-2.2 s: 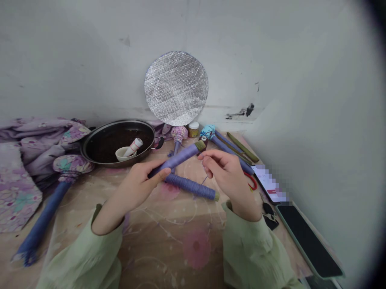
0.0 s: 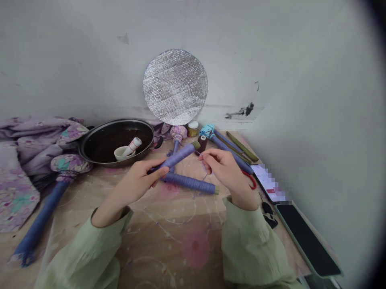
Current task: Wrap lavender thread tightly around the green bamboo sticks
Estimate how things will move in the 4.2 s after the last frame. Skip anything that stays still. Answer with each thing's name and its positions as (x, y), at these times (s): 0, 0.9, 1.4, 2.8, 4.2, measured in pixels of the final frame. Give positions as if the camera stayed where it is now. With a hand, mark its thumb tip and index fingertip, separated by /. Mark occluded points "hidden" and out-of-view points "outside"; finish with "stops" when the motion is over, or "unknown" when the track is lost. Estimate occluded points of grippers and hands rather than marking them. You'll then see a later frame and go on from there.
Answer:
green bamboo stick wrapped in lavender thread: (159, 169) (155, 174) (152, 176) (156, 177) (152, 170)
left hand: (171, 168)/(167, 178) (170, 172)/(176, 165) (167, 171)/(173, 161) (169, 174)/(177, 164) (165, 166)/(170, 162)
right hand: (203, 157)/(200, 164) (197, 151)/(204, 167) (199, 147)/(201, 163) (203, 146)/(212, 167) (203, 151)/(196, 160)

